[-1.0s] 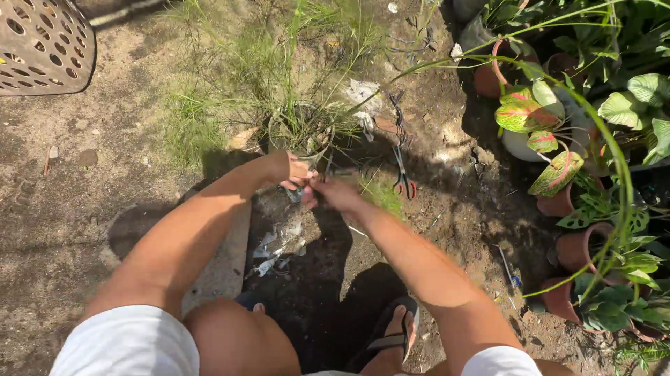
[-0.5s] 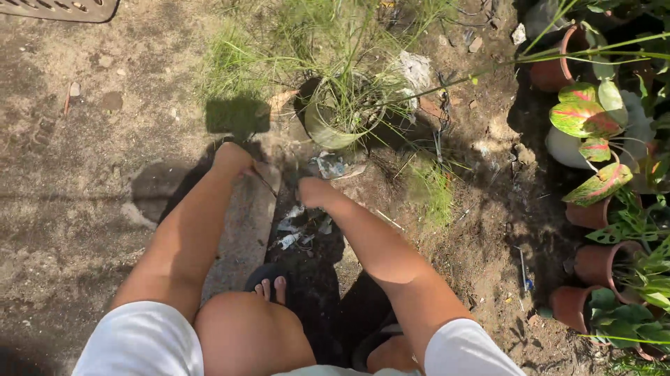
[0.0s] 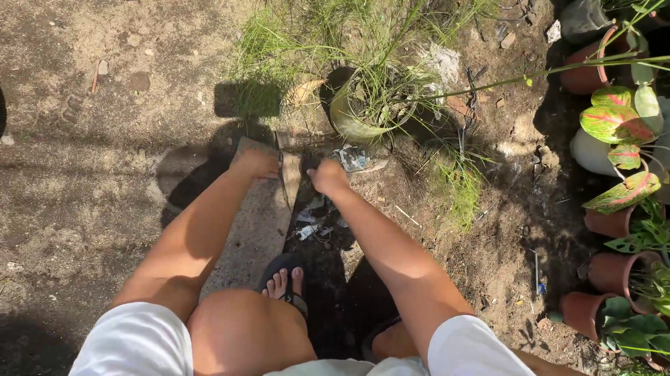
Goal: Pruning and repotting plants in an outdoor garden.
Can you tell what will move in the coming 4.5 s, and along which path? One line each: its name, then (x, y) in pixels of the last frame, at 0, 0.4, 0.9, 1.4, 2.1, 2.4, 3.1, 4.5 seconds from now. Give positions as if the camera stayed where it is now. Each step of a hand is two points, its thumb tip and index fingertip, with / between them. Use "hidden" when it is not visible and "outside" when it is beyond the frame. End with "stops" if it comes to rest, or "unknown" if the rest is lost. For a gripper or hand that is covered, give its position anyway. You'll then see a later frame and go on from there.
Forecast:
feathery potted asparagus fern: (372, 61) (372, 61) (372, 61) (393, 39) (406, 35) (429, 26) (414, 5) (418, 15)
left hand: (281, 164)/(279, 165) (319, 162)/(319, 162) (359, 126)/(338, 71) (381, 89)/(354, 56) (385, 107)/(372, 66) (404, 114)/(407, 55) (398, 38)/(411, 31) (404, 83)/(401, 51)
right hand: (304, 174)/(319, 170) (325, 166)/(319, 164) (378, 144)/(401, 141) (396, 93)/(410, 102) (397, 104)/(417, 119) (407, 87)/(415, 104) (424, 72)/(432, 57) (405, 84)/(404, 80)

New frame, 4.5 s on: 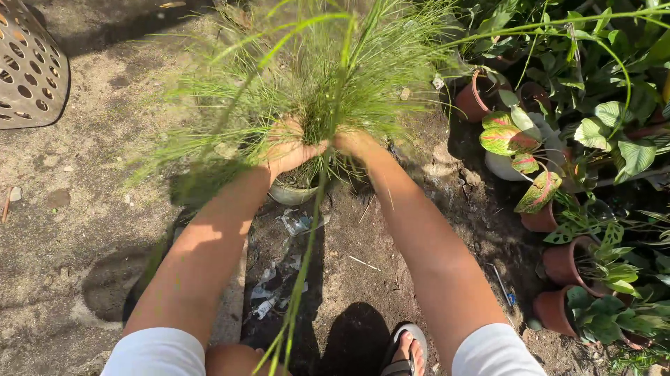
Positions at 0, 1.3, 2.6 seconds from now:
feathery potted asparagus fern: (319, 94) (304, 100) (294, 131)
left hand: (328, 148)/(317, 120) (315, 130)/(296, 141) (335, 182)/(319, 182)
right hand: (331, 143)/(329, 140) (357, 141)/(358, 138) (370, 227)/(362, 221)

